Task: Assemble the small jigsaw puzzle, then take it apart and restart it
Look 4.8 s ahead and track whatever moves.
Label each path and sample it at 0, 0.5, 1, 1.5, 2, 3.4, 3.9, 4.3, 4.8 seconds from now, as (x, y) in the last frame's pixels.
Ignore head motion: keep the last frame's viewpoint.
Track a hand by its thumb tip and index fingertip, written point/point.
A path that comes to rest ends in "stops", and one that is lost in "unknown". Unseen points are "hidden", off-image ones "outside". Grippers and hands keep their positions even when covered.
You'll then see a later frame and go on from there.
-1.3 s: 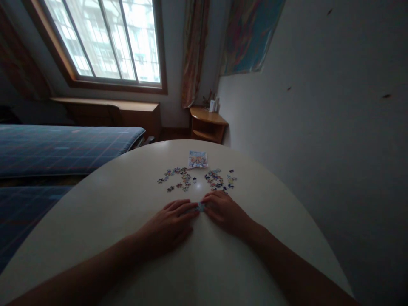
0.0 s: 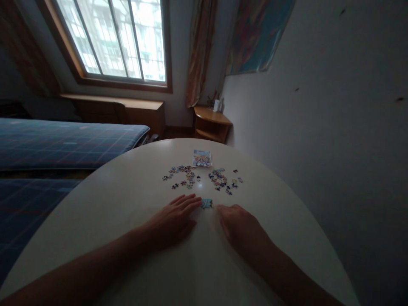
small blue jigsaw piece: hidden (210, 218) (202, 221) (200, 214) (199, 211) (194, 207) (195, 208) (197, 209) hidden
blue strip of joined jigsaw pieces: (205, 203) (205, 203) (205, 203) (205, 203) (205, 203) (196, 203) (196, 205) stops
left hand: (192, 221)/(204, 203) (189, 215)/(198, 203) (191, 221)/(198, 216) (195, 222)/(199, 220) (199, 216)/(198, 212) (189, 204)/(189, 207) (192, 208)/(192, 211) stops
right hand: (228, 218)/(218, 220) (215, 218)/(205, 212) (209, 224)/(204, 221) (203, 216)/(200, 217) (200, 216)/(196, 207) (205, 212)/(197, 203) (205, 213)/(196, 209) stops

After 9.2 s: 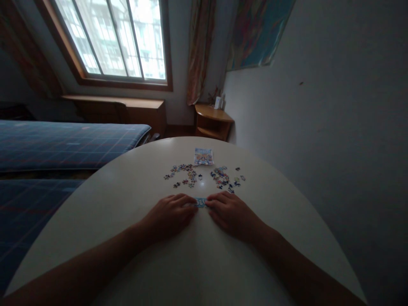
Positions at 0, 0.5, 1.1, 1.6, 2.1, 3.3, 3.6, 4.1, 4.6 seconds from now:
left hand: (192, 212)/(197, 211) (192, 213)/(196, 212) (191, 213)/(196, 212) (185, 203)/(190, 204) (186, 204)/(191, 202) (187, 203)/(190, 205) (188, 204)/(190, 206) (187, 205)/(191, 206) (184, 203)/(191, 202)
right hand: (211, 212)/(205, 206) (211, 212)/(205, 206) (211, 212)/(204, 206) (211, 212)/(204, 206) (210, 213)/(203, 206) (208, 224)/(201, 208) (207, 224)/(200, 209) (207, 222)/(200, 208) (208, 220)/(201, 206)

